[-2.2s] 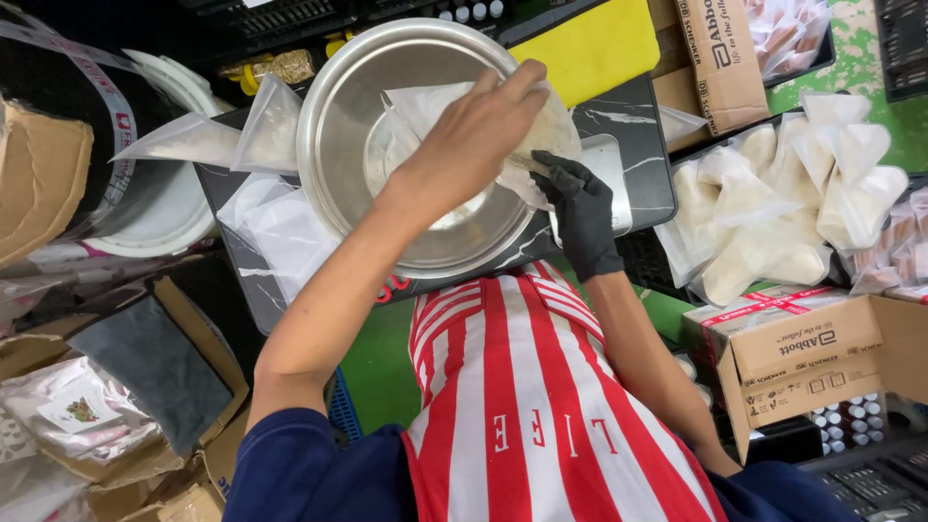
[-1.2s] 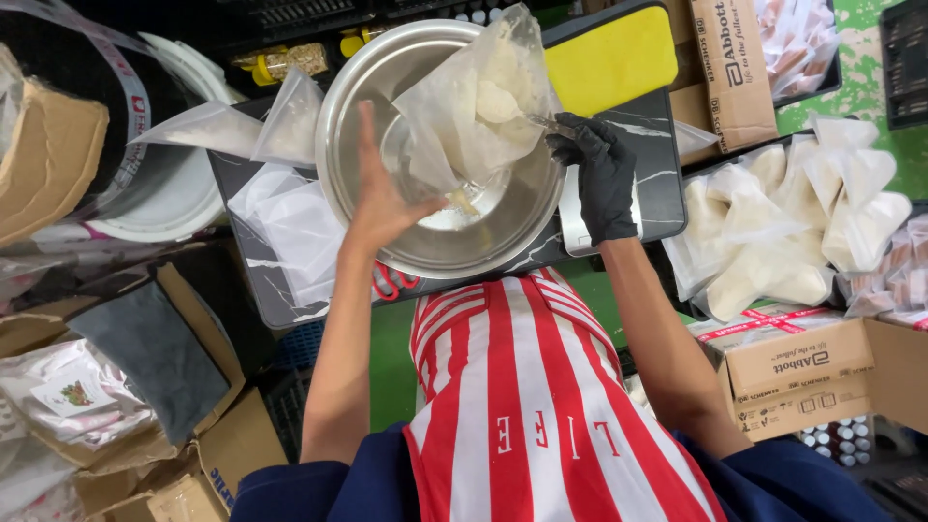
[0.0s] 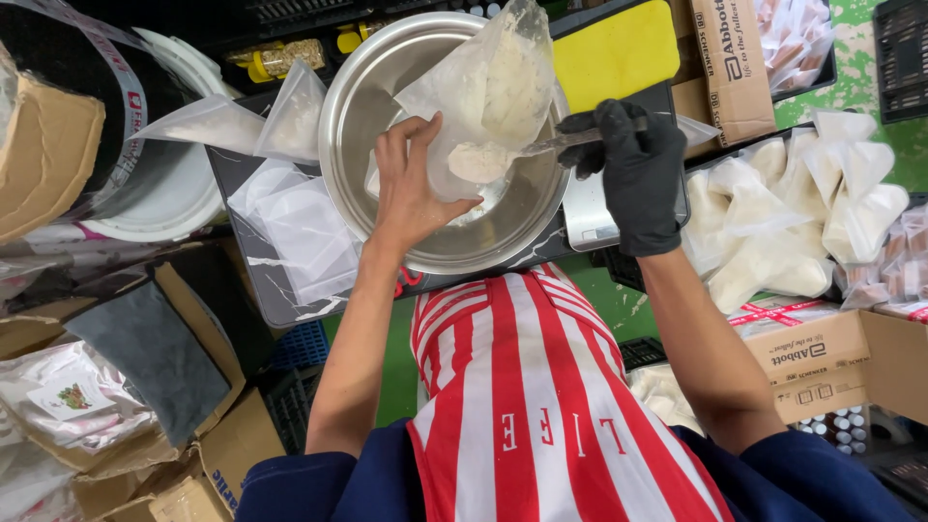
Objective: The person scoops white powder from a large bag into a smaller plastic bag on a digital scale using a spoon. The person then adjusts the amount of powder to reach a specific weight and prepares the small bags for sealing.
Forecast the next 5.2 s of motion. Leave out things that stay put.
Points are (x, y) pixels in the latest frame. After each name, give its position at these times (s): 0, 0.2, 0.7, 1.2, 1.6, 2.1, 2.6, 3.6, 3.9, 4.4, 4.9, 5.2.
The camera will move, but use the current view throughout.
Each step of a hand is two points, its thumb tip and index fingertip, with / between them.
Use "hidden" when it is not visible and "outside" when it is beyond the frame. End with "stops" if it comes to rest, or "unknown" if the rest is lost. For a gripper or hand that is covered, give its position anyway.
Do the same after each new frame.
large clear bag of white powder: (490, 80) (490, 80) (490, 80) (490, 80) (490, 80) (490, 80) (490, 80) (528, 113) (540, 127) (542, 128) (535, 133) (535, 133)
small clear plastic pouch: (455, 168) (466, 166) (447, 158) (443, 158) (439, 161) (429, 174) (439, 181) stops
metal spoon: (528, 151) (503, 152) (478, 176) (469, 181) (466, 184) (540, 127) (548, 96) (561, 122) (566, 127) (570, 133) (567, 134) (561, 134)
left hand: (479, 200)/(440, 118) (492, 207)/(449, 115) (486, 176)/(418, 114) (484, 177)/(414, 122) (482, 176)/(411, 125) (484, 201)/(382, 137) (450, 58)/(447, 35) (530, 66)/(583, 39) (542, 63)/(594, 39) (523, 75)/(574, 46) (511, 83)/(563, 52) (510, 86)/(561, 54)
right hand: (599, 100)/(582, 117) (537, 107)/(526, 120) (472, 173)/(479, 172) (464, 181)/(469, 180) (465, 179)/(469, 181) (610, 104)/(582, 113) (573, 92)/(567, 87) (579, 114)/(571, 113) (594, 115)/(569, 116) (578, 121)/(580, 126) (577, 124)/(578, 126) (571, 130)/(577, 129)

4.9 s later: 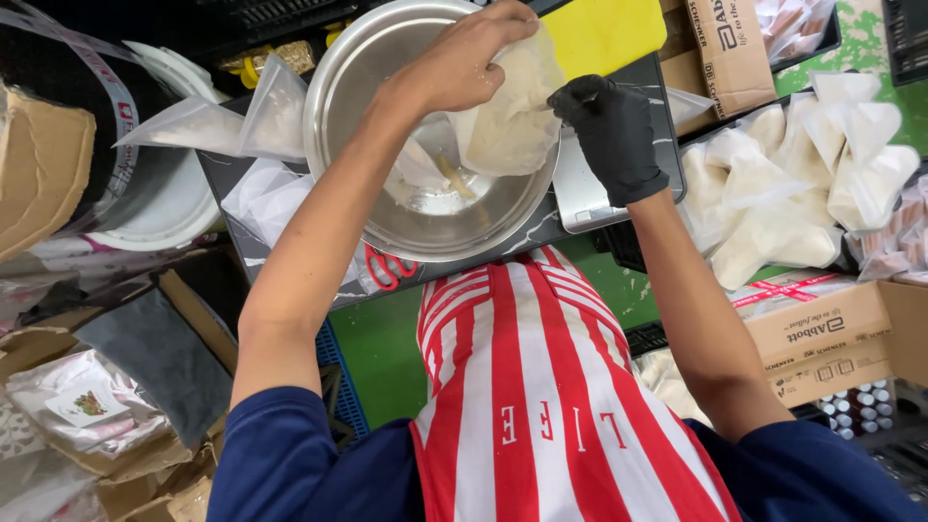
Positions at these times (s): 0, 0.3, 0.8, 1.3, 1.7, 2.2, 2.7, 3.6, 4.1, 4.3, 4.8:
large clear bag of white powder: (510, 110) (509, 111) (490, 132) (476, 99) (487, 96) (479, 89) (514, 101) (486, 81) (486, 74) stops
small clear plastic pouch: (416, 173) (416, 173) (416, 173) (416, 173) (416, 173) (416, 173) (416, 173) (416, 173) (416, 173) (412, 148) (419, 144)
metal spoon: (545, 110) (540, 112) (520, 133) hidden hidden hidden (550, 122) (546, 85) (563, 95) (570, 93) (595, 108)
left hand: (483, 62)/(534, 26) (482, 64)/(532, 28) (443, 114)/(502, 61) (506, 139)/(585, 105) (554, 166)/(587, 148) (545, 143)/(583, 133) (479, 42)/(526, 28) outside (464, 203)/(339, 110) (469, 183)/(356, 101) (471, 171)/(378, 101)
right hand: (555, 99)/(556, 101) (550, 107)/(557, 106) (530, 135)/(531, 116) (525, 144)/(520, 147) (533, 136)/(532, 147) (542, 121)/(543, 144) (578, 124)/(582, 98) (588, 79)/(564, 75) (624, 87)/(603, 91) (642, 86)/(615, 97) (695, 93)/(655, 106)

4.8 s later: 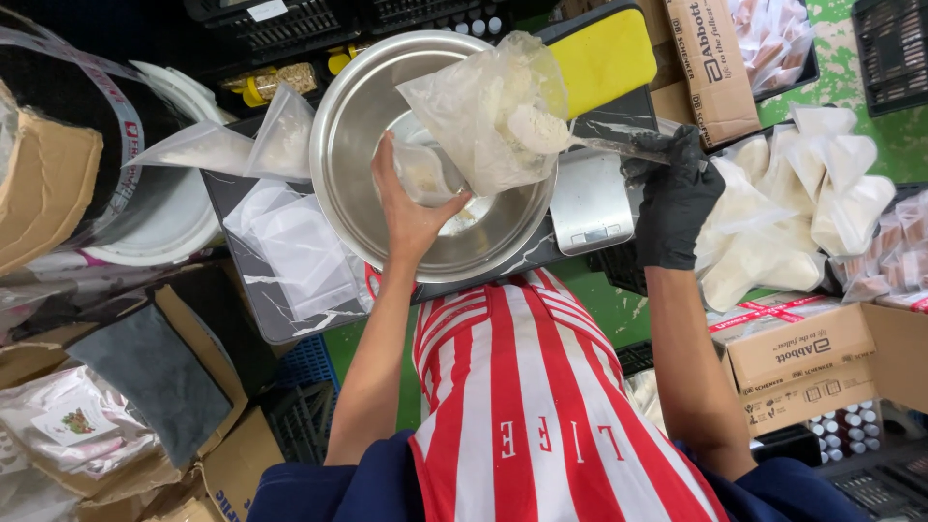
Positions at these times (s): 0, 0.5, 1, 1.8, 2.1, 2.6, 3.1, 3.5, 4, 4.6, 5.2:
large clear bag of white powder: (490, 110) (490, 110) (490, 110) (490, 110) (490, 110) (490, 110) (490, 110) (505, 128) (499, 149) (499, 150) (492, 120)
small clear plastic pouch: (425, 174) (444, 179) (455, 185) (412, 179) (410, 184) (407, 186) (415, 187) (425, 188) stops
metal spoon: (592, 144) (540, 174) (516, 172) (442, 205) (438, 207) (465, 176) (558, 143) (538, 150) (526, 153) (511, 166) hidden
left hand: (472, 198)/(385, 131) (474, 204)/(424, 135) (478, 217)/(439, 139) (461, 205)/(396, 140) (457, 203)/(395, 144) (464, 219)/(372, 139) (491, 80)/(496, 54) (488, 112)/(478, 93) (424, 156)/(476, 117) (437, 144)/(485, 98) (545, 193)/(577, 172)
right hand: (686, 133)/(649, 144) (631, 146)/(601, 156) (557, 125)/(540, 149) (448, 214)/(449, 209) (446, 212)/(448, 207) (504, 191)/(497, 181) (587, 163)/(578, 149) (558, 163)/(546, 153) (545, 173)/(536, 149) (528, 184)/(526, 159) (535, 167)/(533, 160)

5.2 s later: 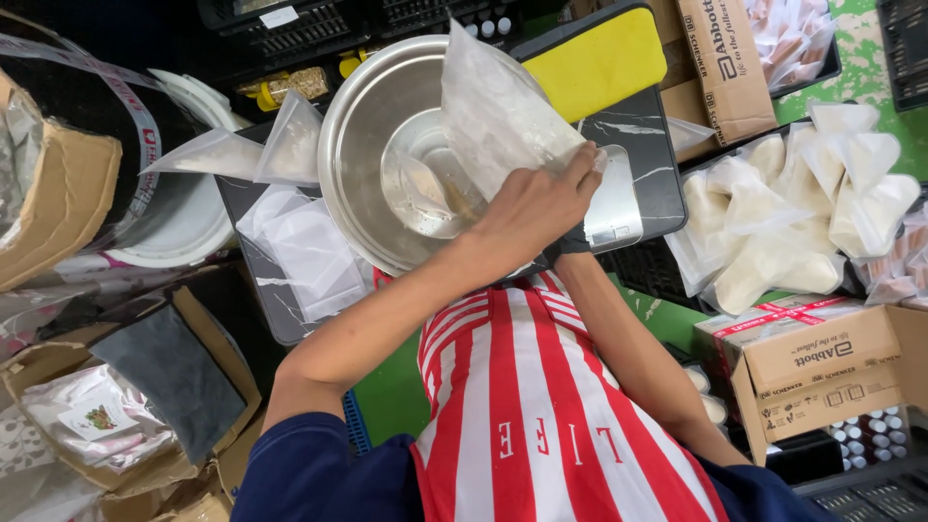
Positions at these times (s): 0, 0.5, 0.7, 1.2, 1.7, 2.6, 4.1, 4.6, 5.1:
large clear bag of white powder: (502, 122) (509, 99) (512, 99) (512, 124) (529, 151) (516, 114) stops
small clear plastic pouch: (423, 190) (423, 190) (423, 190) (423, 190) (423, 190) (421, 184) (445, 183) stops
metal spoon: hidden hidden hidden hidden (563, 162) (575, 126) (612, 135) (529, 184) (469, 183)
left hand: (555, 194)/(589, 174) (555, 184)/(593, 158) (555, 174)/(592, 150) (535, 172)/(583, 143) (506, 99)/(533, 93) (479, 237)/(377, 156) (483, 208)/(423, 152) (487, 216)/(431, 154) (493, 224)/(430, 155)
right hand: (546, 168)/(544, 161) (564, 170)/(562, 165) (571, 168)/(567, 165) (570, 172)/(565, 172) (605, 172)/(582, 161) (625, 117)/(605, 120) (715, 122)/(691, 136) (593, 153)/(577, 169) (462, 153)/(474, 165)

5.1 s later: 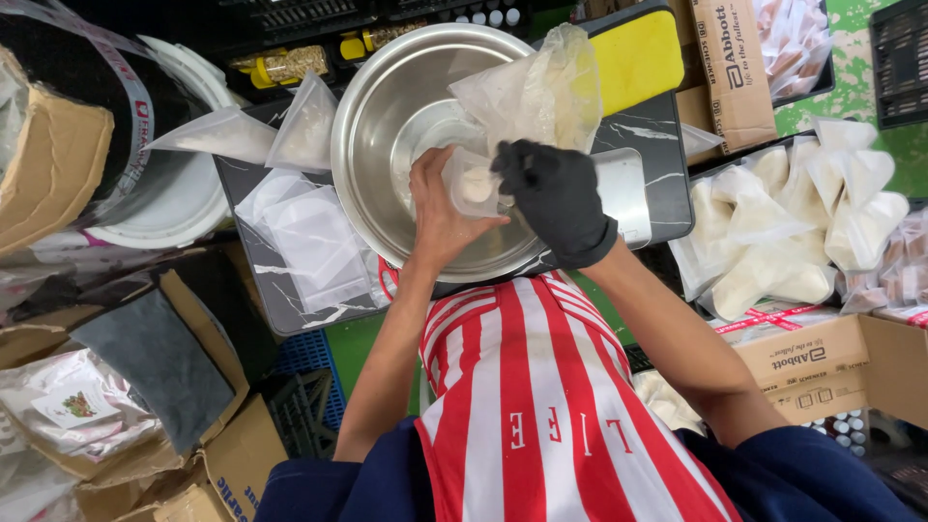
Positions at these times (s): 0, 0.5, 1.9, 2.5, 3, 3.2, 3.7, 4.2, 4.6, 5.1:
large clear bag of white powder: (536, 99) (536, 99) (536, 99) (536, 99) (536, 99) (536, 99) (536, 99) (536, 99) (536, 99) (512, 122)
small clear plastic pouch: (473, 183) (449, 172) (675, 229) (666, 198) (666, 198) (673, 199) (614, 197) (448, 217) (399, 195) hidden
metal spoon: (496, 180) (475, 205) (726, 126) (734, 140) (706, 153) (719, 159) (737, 131) (644, 138) (554, 185) (581, 135)
left hand: (510, 221)/(452, 148) (489, 186)/(412, 147) (699, 266)/(684, 183) (639, 275)/(628, 190) (651, 261)/(640, 167) (695, 252)/(680, 139) (652, 231)/(607, 135) (479, 225)/(392, 160) (446, 205)/(361, 151) (479, 147)/(466, 112)
right hand: (492, 148)/(502, 161) (487, 233)/(486, 219) (827, 127)/(794, 137) (837, 143)/(791, 141) (791, 159)/(771, 157) (806, 164)/(782, 164) (824, 156)/(791, 147) (706, 149)/(687, 151) (601, 167)/(589, 175) (604, 157)/(601, 143)

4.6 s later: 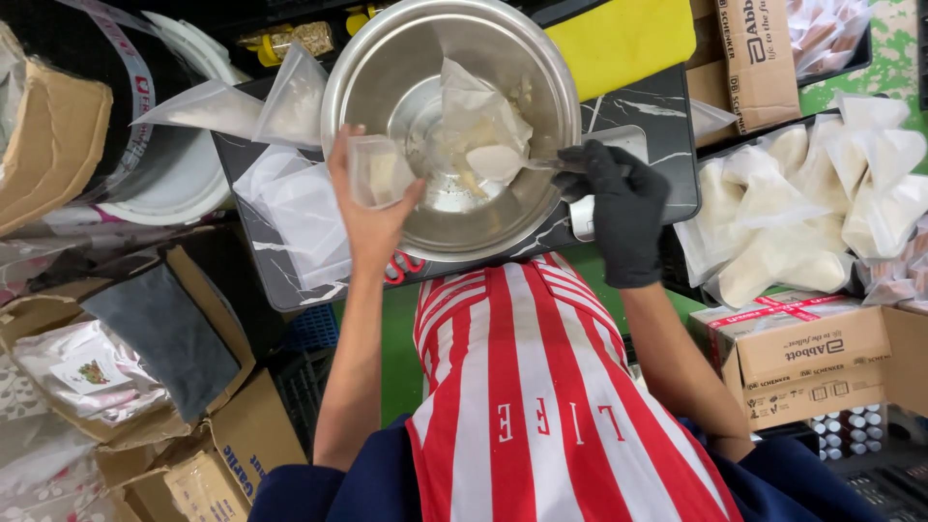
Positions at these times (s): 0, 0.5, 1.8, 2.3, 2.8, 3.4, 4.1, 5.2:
large clear bag of white powder: (478, 122) (507, 99) (527, 119) (541, 151) (534, 130) (537, 102) (552, 153) (541, 113)
small clear plastic pouch: (378, 173) hidden (419, 187) stops
metal spoon: (539, 164) (566, 111) (534, 161) (544, 155) hidden hidden (577, 143) (596, 134)
left hand: (431, 184)/(342, 127) (458, 122)/(445, 86) (461, 145)/(494, 98) (509, 198)/(551, 102) (564, 241)/(604, 178) (564, 215)/(606, 153) (522, 174)/(542, 109) (340, 191)/(315, 113)
right hand: (588, 145)/(575, 154) (590, 134)/(588, 120) (555, 189)/(546, 171) (555, 159)/(553, 159) (573, 163)/(572, 169) (592, 155)/(595, 150) (609, 151)/(592, 142) (666, 144)/(635, 156)

